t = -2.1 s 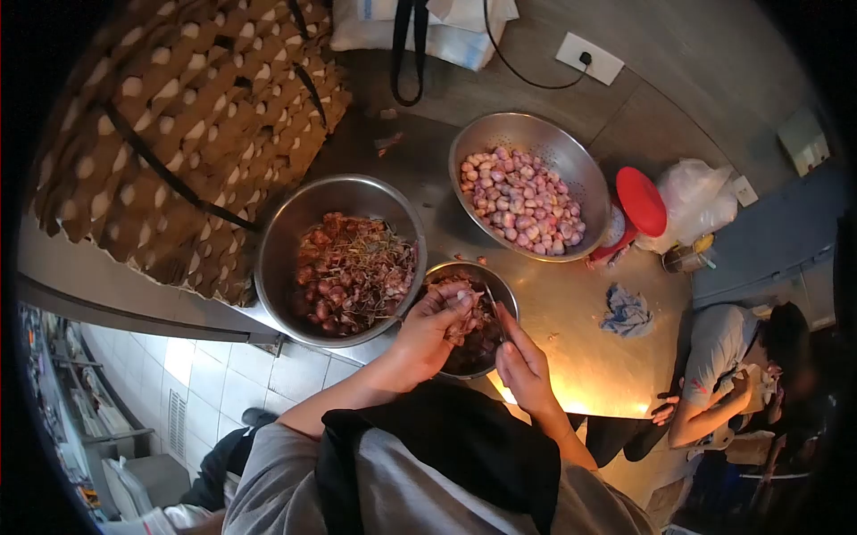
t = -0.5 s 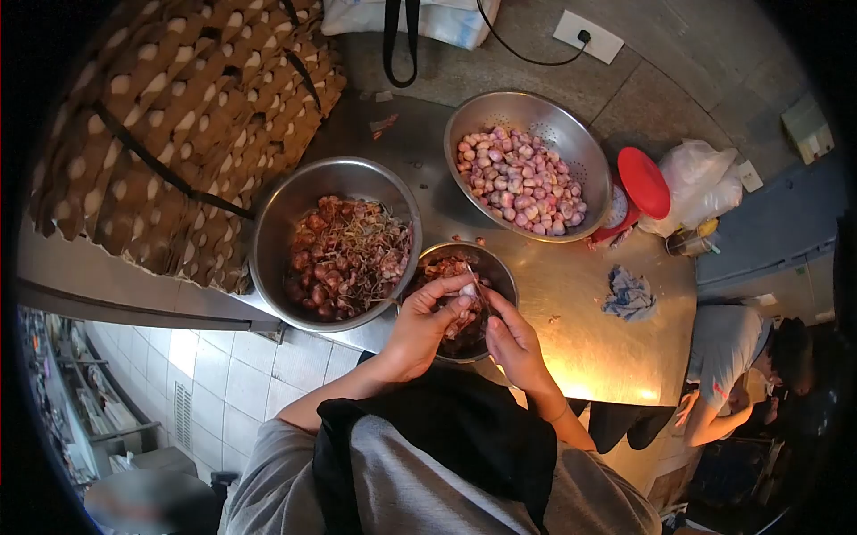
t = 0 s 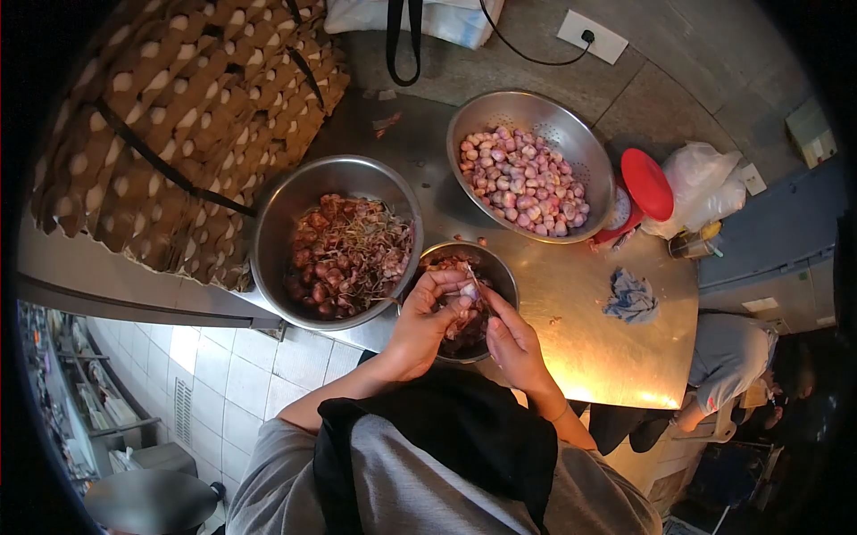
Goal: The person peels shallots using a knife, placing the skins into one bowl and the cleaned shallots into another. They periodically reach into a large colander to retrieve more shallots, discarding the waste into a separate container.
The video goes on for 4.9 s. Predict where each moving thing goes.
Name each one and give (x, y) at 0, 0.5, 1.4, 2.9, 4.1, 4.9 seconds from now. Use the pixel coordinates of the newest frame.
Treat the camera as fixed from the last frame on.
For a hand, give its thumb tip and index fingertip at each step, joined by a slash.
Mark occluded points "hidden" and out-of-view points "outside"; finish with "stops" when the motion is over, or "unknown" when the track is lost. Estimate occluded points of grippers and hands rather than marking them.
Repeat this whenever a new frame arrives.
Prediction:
small paring knife: (481, 290) (505, 276) (496, 279) (507, 284) (486, 296) (512, 282)
small shallot: hidden hidden hidden (463, 275) (474, 289) (488, 309)
left hand: (467, 300)/(463, 279) (463, 295)/(466, 279) (459, 291)/(470, 279) (462, 273)/(460, 251) (466, 291)/(459, 268) (485, 319)/(478, 294)
right hand: (491, 323)/(483, 293) (513, 307)/(504, 280) (505, 307)/(496, 280) (512, 317)/(502, 287) (495, 335)/(496, 297) (516, 309)/(517, 274)

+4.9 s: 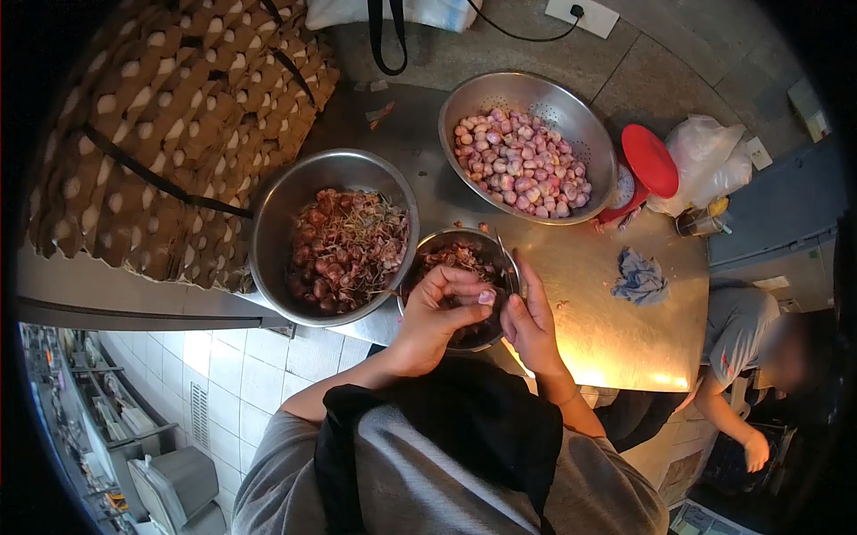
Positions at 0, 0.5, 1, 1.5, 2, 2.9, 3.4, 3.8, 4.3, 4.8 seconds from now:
small paring knife: (510, 267) (488, 285) (490, 287) (495, 284) (490, 281) (482, 279) (509, 265) (522, 259) (502, 273) (497, 269)
small shallot: (486, 297) (479, 286) (478, 286) (483, 285) (482, 281) (479, 286) (486, 284) (467, 259) hidden hidden
left hand: (484, 307)/(474, 282) (477, 293)/(456, 255) (473, 293)/(455, 257) (478, 289)/(465, 258) (476, 284)/(476, 264) (478, 287)/(466, 263) (474, 286)/(482, 272) (464, 268)/(464, 253) (425, 138)/(428, 124) (338, 224)/(335, 207)
right hand: (515, 296)/(515, 260) (503, 317)/(492, 283) (508, 316)/(492, 286) (514, 310)/(496, 286) (503, 314)/(495, 287) (498, 316)/(495, 284) (516, 299)/(507, 272) (527, 295)/(525, 262) (508, 303)/(502, 275) (507, 305)/(497, 281)

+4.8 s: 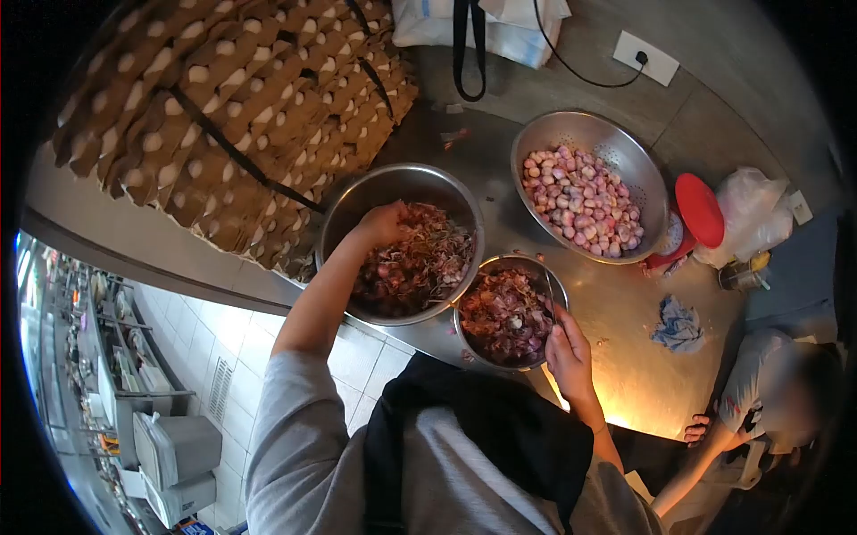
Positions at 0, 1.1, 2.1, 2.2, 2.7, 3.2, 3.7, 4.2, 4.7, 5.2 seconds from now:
small paring knife: (550, 296) (542, 298) (540, 294) (541, 294) (543, 308) (531, 317) (522, 306) (521, 332) (516, 312) (512, 292)
left hand: (406, 233)/(405, 217) (424, 201)/(423, 213) (386, 259)/(389, 242) (387, 246)/(388, 225) (392, 264)/(401, 245) (363, 236)/(368, 212) (516, 308)/(529, 282) (500, 302)/(506, 284) (507, 305)/(512, 285) (506, 296)/(505, 271)
right hand: (555, 329)/(549, 307) (549, 329)/(543, 310) (546, 328)/(541, 308) (548, 326)/(544, 305) (543, 331)/(547, 311) (531, 345)/(537, 323) (531, 339)/(536, 303) (535, 365)/(541, 330) (522, 347)/(535, 310) (515, 326)/(518, 307)

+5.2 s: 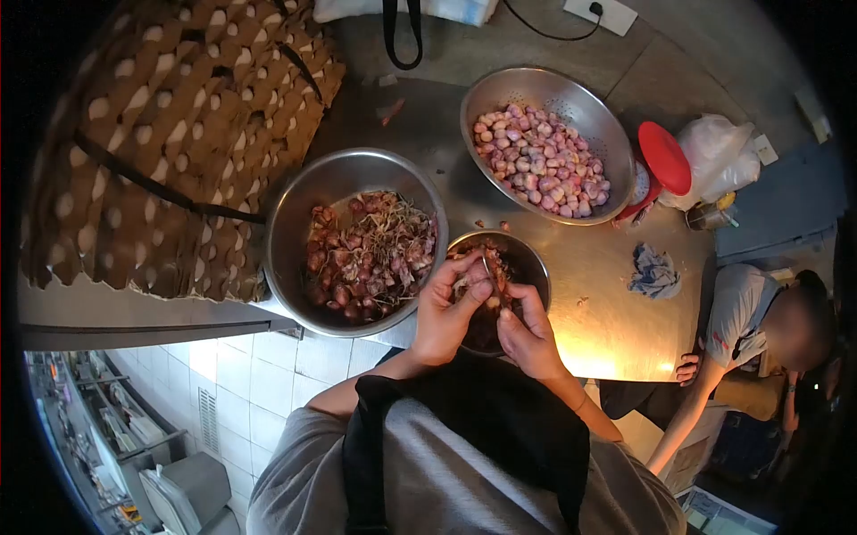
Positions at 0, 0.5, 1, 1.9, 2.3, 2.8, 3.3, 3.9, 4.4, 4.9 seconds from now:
small paring knife: (491, 278) (490, 268) (535, 261) (535, 267) (522, 269) (512, 275) (501, 282) (505, 288) (519, 263) (543, 260)
shallot: (477, 274) (482, 279) (519, 271) (477, 280) hidden hidden hidden hidden hidden hidden
shallot: hidden hidden hidden hidden hidden (315, 240) (463, 267) (494, 287) (502, 286) (497, 292)
left hand: (486, 285)/(479, 256) (490, 293)/(480, 259) (477, 281)/(476, 265) (490, 291)/(492, 268) (355, 249)/(342, 236) (321, 244)/(314, 242) (453, 265)/(463, 250) (498, 291)/(500, 273) (503, 292)/(503, 269) (495, 299)/(501, 272)
right hand: (501, 315)/(500, 293) (507, 303)/(505, 279) (542, 285)/(534, 277) (546, 286)/(537, 285) (531, 302)/(527, 269) (526, 307)/(519, 278) (521, 328)/(511, 288) (515, 319)/(514, 288) (531, 295)/(522, 283) (555, 283)/(546, 274)

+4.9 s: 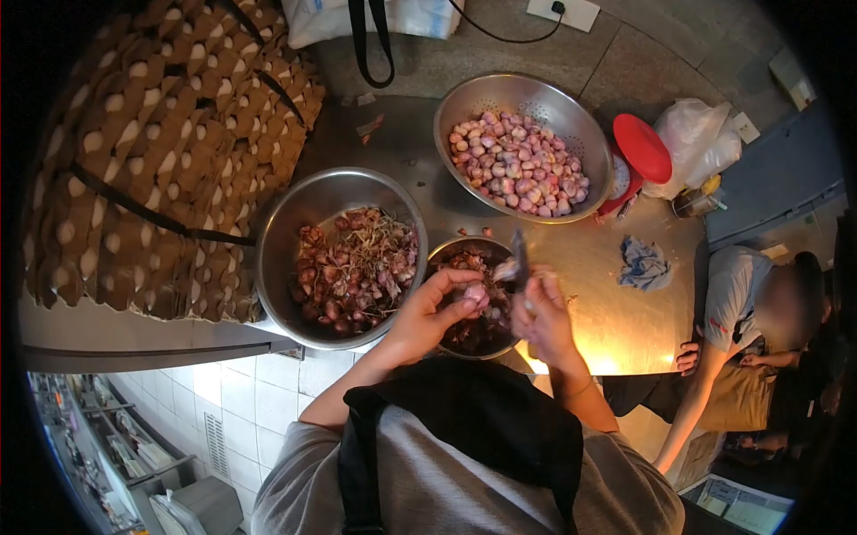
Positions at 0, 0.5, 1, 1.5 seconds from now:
small paring knife: (520, 259) (491, 263) (496, 269) (507, 253)
shallot: (475, 294) (457, 241) (479, 285) (479, 270)
left hand: (474, 302)/(478, 275) (458, 253)/(466, 230) (473, 275)/(483, 266) (471, 253)/(479, 252)
right hand: (533, 281)/(524, 273) (504, 292)/(492, 266) (510, 294)/(497, 267) (517, 284)/(501, 264)

